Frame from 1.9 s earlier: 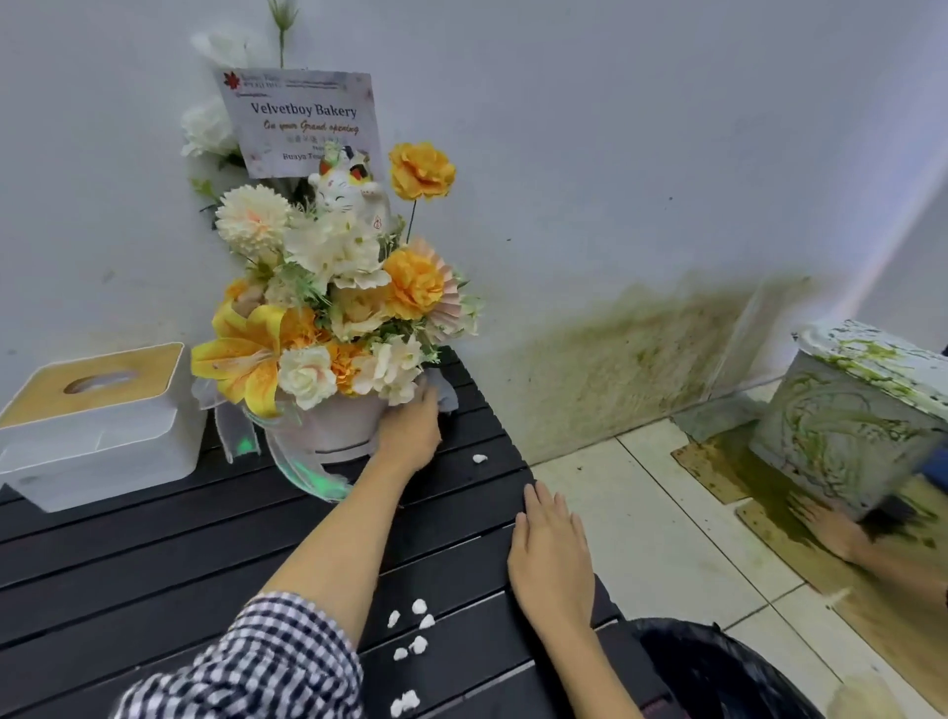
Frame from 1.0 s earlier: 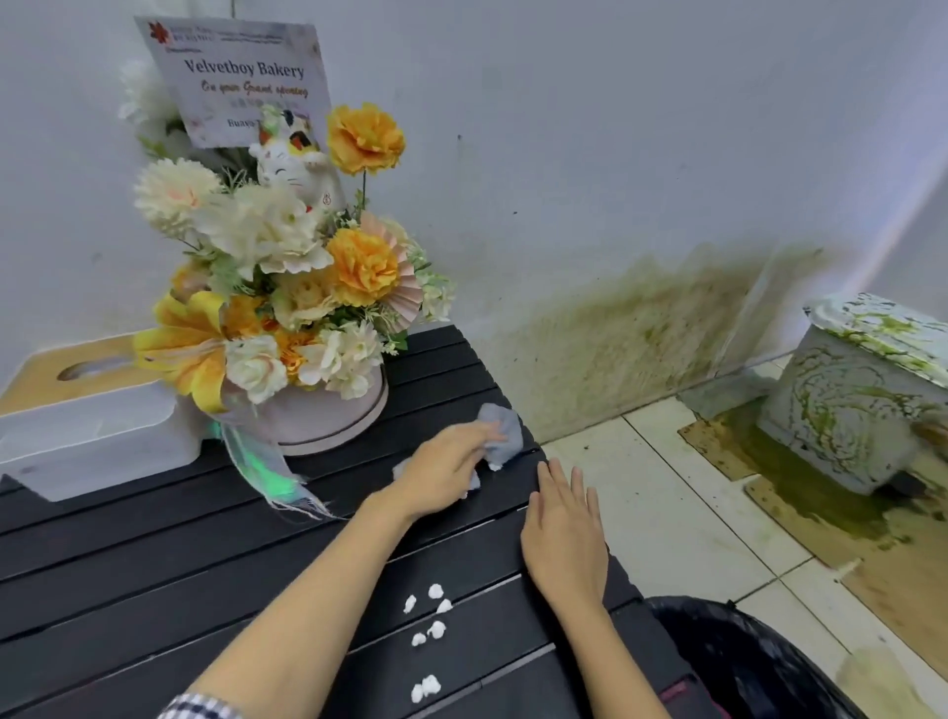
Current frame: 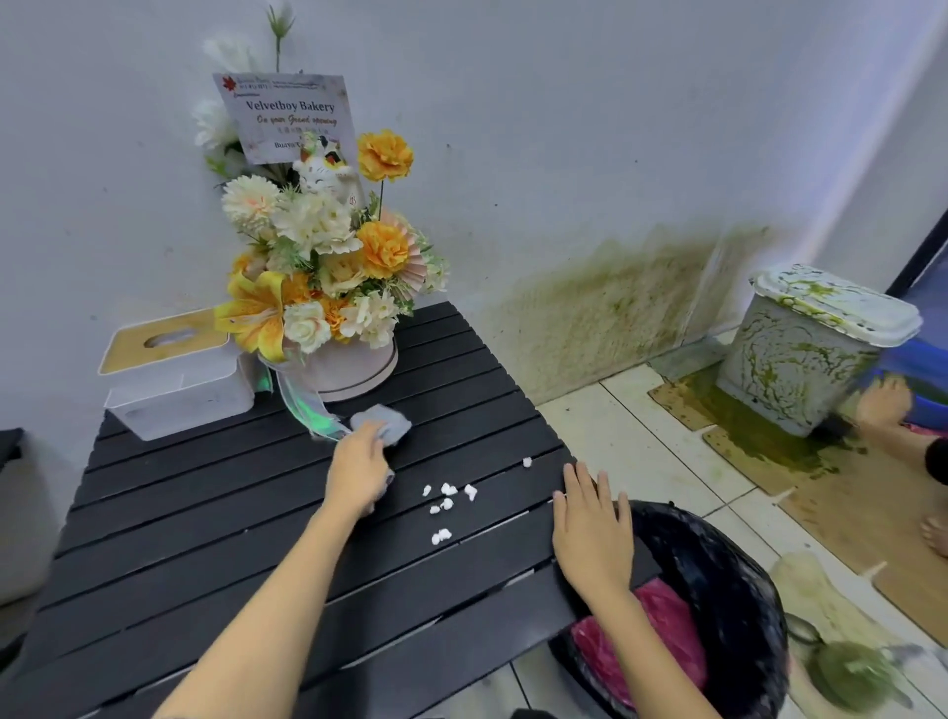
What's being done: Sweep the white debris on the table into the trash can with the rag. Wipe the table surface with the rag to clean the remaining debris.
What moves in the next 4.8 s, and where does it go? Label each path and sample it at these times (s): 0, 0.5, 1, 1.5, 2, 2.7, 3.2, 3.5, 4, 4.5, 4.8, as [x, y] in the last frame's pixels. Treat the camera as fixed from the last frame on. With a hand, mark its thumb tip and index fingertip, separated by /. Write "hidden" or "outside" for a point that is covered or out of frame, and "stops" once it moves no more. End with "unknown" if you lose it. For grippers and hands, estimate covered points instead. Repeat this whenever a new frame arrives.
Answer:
gray rag: [376, 430] [507, 445] [537, 458] [357, 496] [513, 485] [600, 492] [589, 525] [605, 502] [670, 515] [654, 503] [674, 520]
white debris bits: [446, 506] [468, 515] [491, 520] [476, 533] [549, 531] [648, 638] stops
left hand: [378, 443]/[390, 423] [489, 449]/[511, 434] [517, 467]/[542, 455] [367, 508]/[364, 488] [516, 486]/[517, 468] [618, 506]/[604, 507] [574, 487]/[571, 479] [623, 489]/[605, 471] [665, 477]/[688, 475] [651, 489]/[677, 496] [700, 497]/[697, 493]
right hand: [562, 489]/[573, 457] [563, 485]/[573, 453] [579, 486]/[594, 450] [581, 505]/[589, 472] [594, 511]/[592, 485] [753, 550]/[737, 500] [735, 547]/[723, 512] [741, 549]/[727, 518] [770, 554]/[754, 522] [687, 501]/[685, 493] [684, 509]/[692, 525]

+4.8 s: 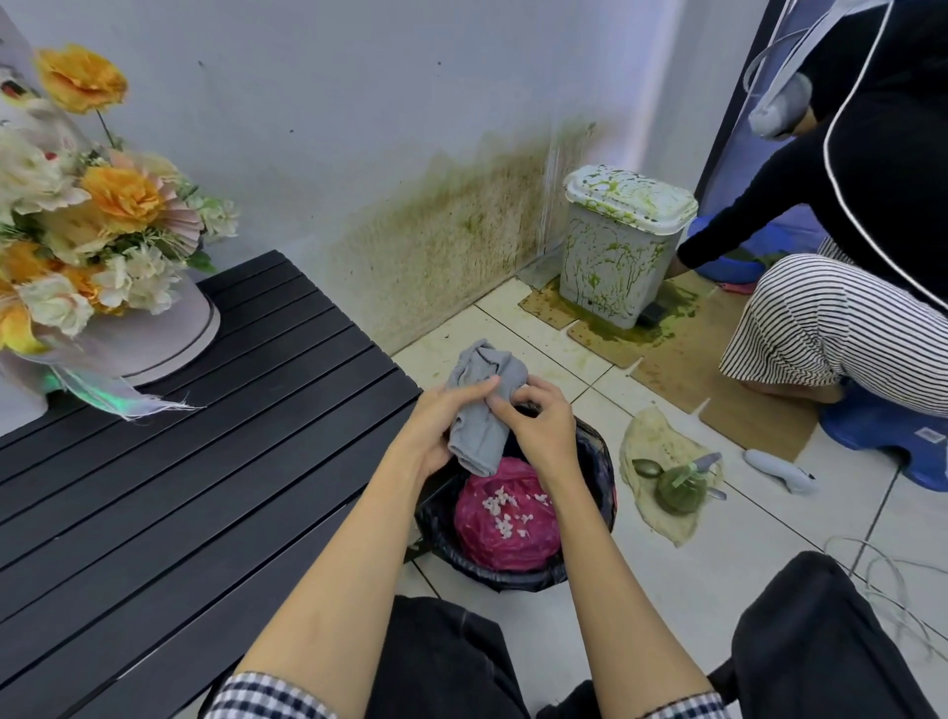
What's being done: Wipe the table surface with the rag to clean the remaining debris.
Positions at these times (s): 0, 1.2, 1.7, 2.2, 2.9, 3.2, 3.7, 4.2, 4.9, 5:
gray rag: [483, 408] [283, 458] [297, 433] [106, 498] [75, 445] outside [65, 387] [84, 371] [123, 375] [115, 355]
flower arrangement in round pink vase: [77, 230] [77, 230] [77, 230] [77, 230] [77, 230] [77, 230] [77, 230] [117, 220] [186, 195] [186, 195]
left hand: [496, 382]/[502, 379] [323, 455]/[277, 433] [295, 472]/[301, 417] [125, 511]/[103, 469] [74, 487]/[76, 441] outside [101, 390]/[85, 372] [115, 375]/[87, 339] [129, 389]/[90, 360] [118, 365]/[90, 348]
right hand: [490, 396]/[501, 408] [364, 441]/[366, 412] [382, 431]/[401, 398] [241, 481]/[255, 437] [146, 445]/[157, 407] [140, 435]/[151, 399] [159, 405]/[168, 374] [138, 321]/[186, 284] [185, 405]/[202, 379] [185, 407]/[205, 384]

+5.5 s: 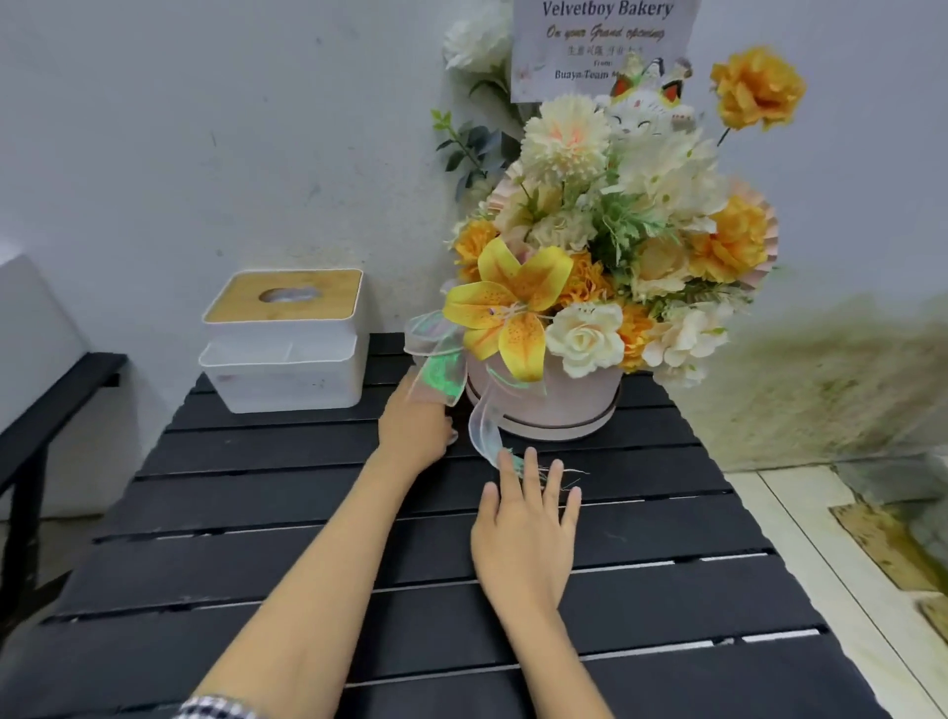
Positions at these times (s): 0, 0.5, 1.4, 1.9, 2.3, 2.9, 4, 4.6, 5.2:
gray rag: [449, 433] [400, 462] [206, 442] [226, 379] [311, 375] [310, 347] [270, 573] [202, 586] outside
white storage box with wooden lid: [287, 338] [287, 338] [333, 343] [390, 342] stops
left hand: [436, 408]/[429, 382] [391, 506]/[404, 434] [222, 482]/[210, 440] [238, 409]/[222, 367] [292, 403]/[311, 361] [288, 373]/[307, 343] [262, 624]/[289, 546] [235, 605]/[250, 543] outside
right hand: [496, 489]/[506, 446] [492, 487]/[525, 435] [361, 391]/[363, 367] [349, 445]/[355, 401] [355, 439]/[369, 406] [361, 438]/[368, 407] [373, 671]/[418, 625] outside/[456, 621] outside/[496, 702]

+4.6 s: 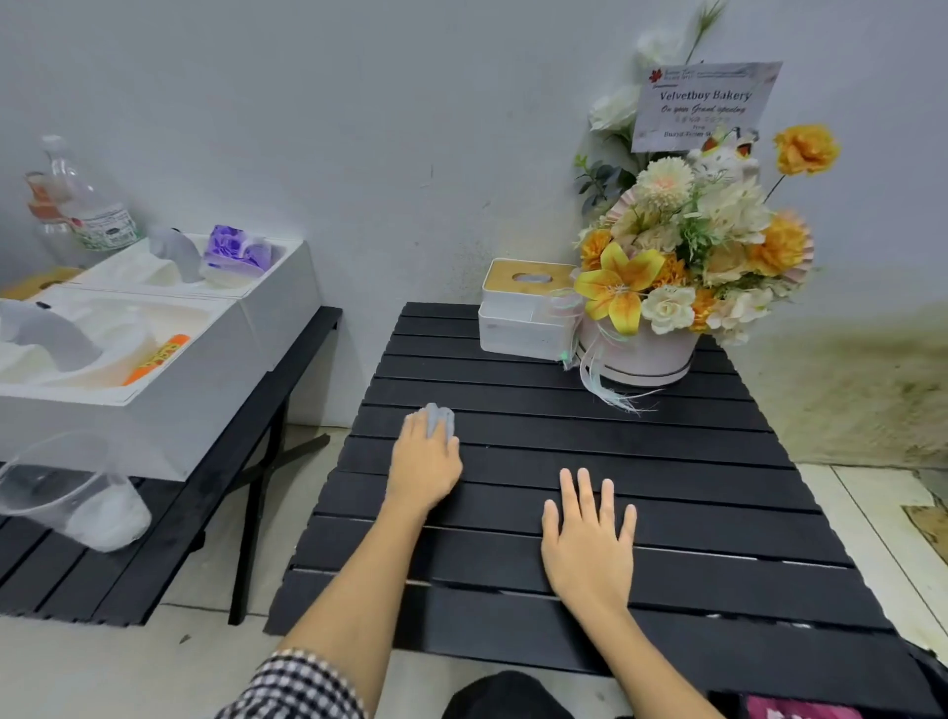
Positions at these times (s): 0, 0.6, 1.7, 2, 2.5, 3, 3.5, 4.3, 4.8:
gray rag: [437, 424] [377, 500] [534, 533] [537, 526] [751, 567] [784, 570] [601, 416] [734, 412] [738, 441]
left hand: [456, 434]/[456, 409] [368, 541]/[392, 485] [524, 558]/[532, 509] [541, 547]/[536, 495] [707, 599]/[757, 545] [739, 599]/[800, 559] [591, 459]/[597, 425] [722, 425]/[738, 409] [700, 455]/[740, 429]
right hand: [553, 504]/[571, 465] [597, 540]/[594, 505] [635, 572]/[643, 533] [736, 580]/[753, 543] [846, 580]/[867, 553] [850, 579]/[868, 552] [767, 512]/[800, 494] [772, 497]/[761, 509] [763, 503]/[776, 489]

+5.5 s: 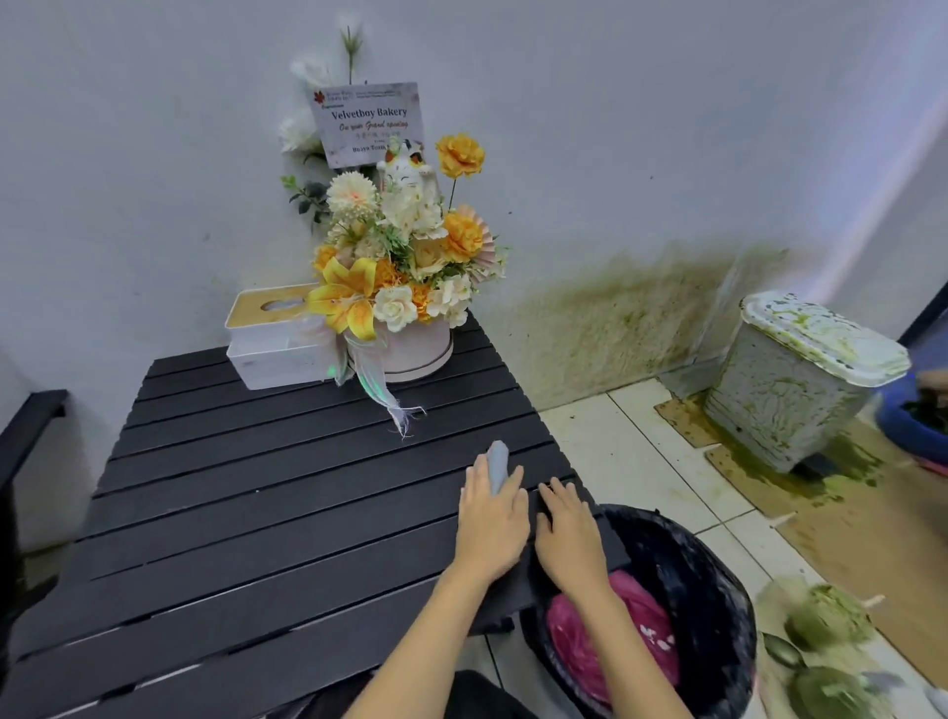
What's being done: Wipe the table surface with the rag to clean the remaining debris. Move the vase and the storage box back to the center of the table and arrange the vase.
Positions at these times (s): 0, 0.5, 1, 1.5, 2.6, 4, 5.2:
gray rag: [498, 467] [513, 513] [554, 498] [654, 521] [526, 488] hidden [575, 492]
white storage box with wooden lid: [281, 336] [281, 336] [281, 336] [281, 336] [281, 336] [281, 336] [262, 337]
left hand: [516, 486]/[514, 460] [524, 521]/[505, 524] [556, 471]/[551, 480] [671, 510]/[669, 498] [504, 486]/[503, 451] [324, 305]/[343, 310] [299, 305]/[289, 307]
right hand: [543, 508]/[543, 475] [555, 524]/[543, 520] [571, 487]/[554, 496] [704, 509]/[706, 526] [536, 490]/[543, 461] [389, 290]/[446, 289] [405, 301]/[434, 272]

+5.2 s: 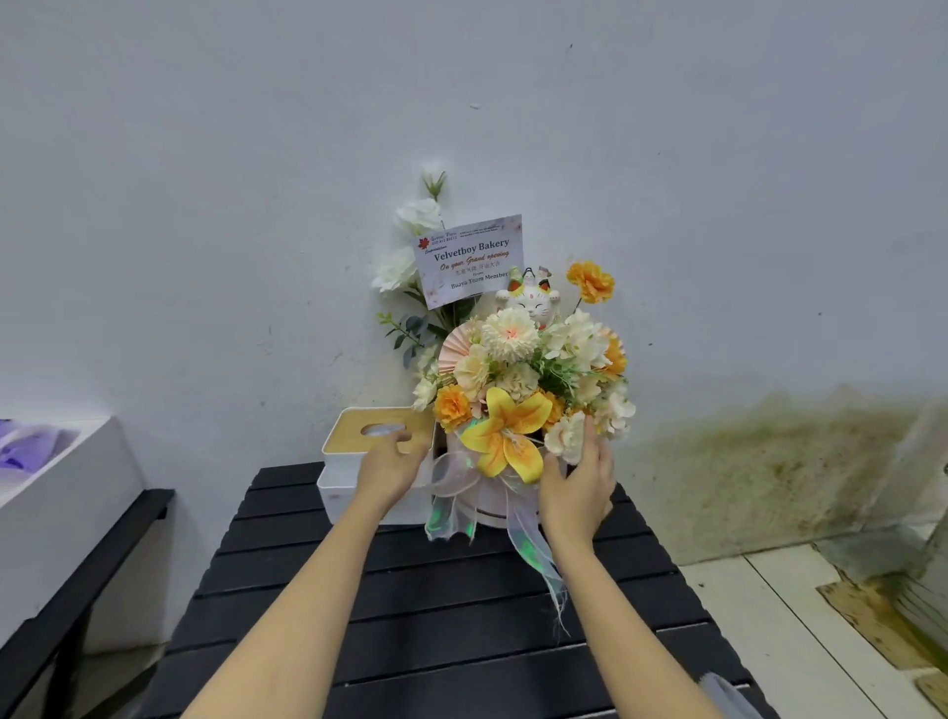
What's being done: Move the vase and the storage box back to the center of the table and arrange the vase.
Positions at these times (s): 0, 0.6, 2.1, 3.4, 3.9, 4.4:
white storage box with wooden lid: [375, 464] [383, 465] [553, 606] [559, 601] stops
left hand: [425, 439]/[411, 436] [381, 460]/[342, 434] [538, 623]/[501, 591] [484, 432]/[479, 438] [490, 424]/[485, 422] [537, 419]/[479, 412]
right hand: [549, 450]/[585, 417] [386, 462]/[421, 433] [606, 618]/[617, 575] [543, 423]/[555, 421] [547, 424]/[555, 428] [560, 427]/[557, 430]

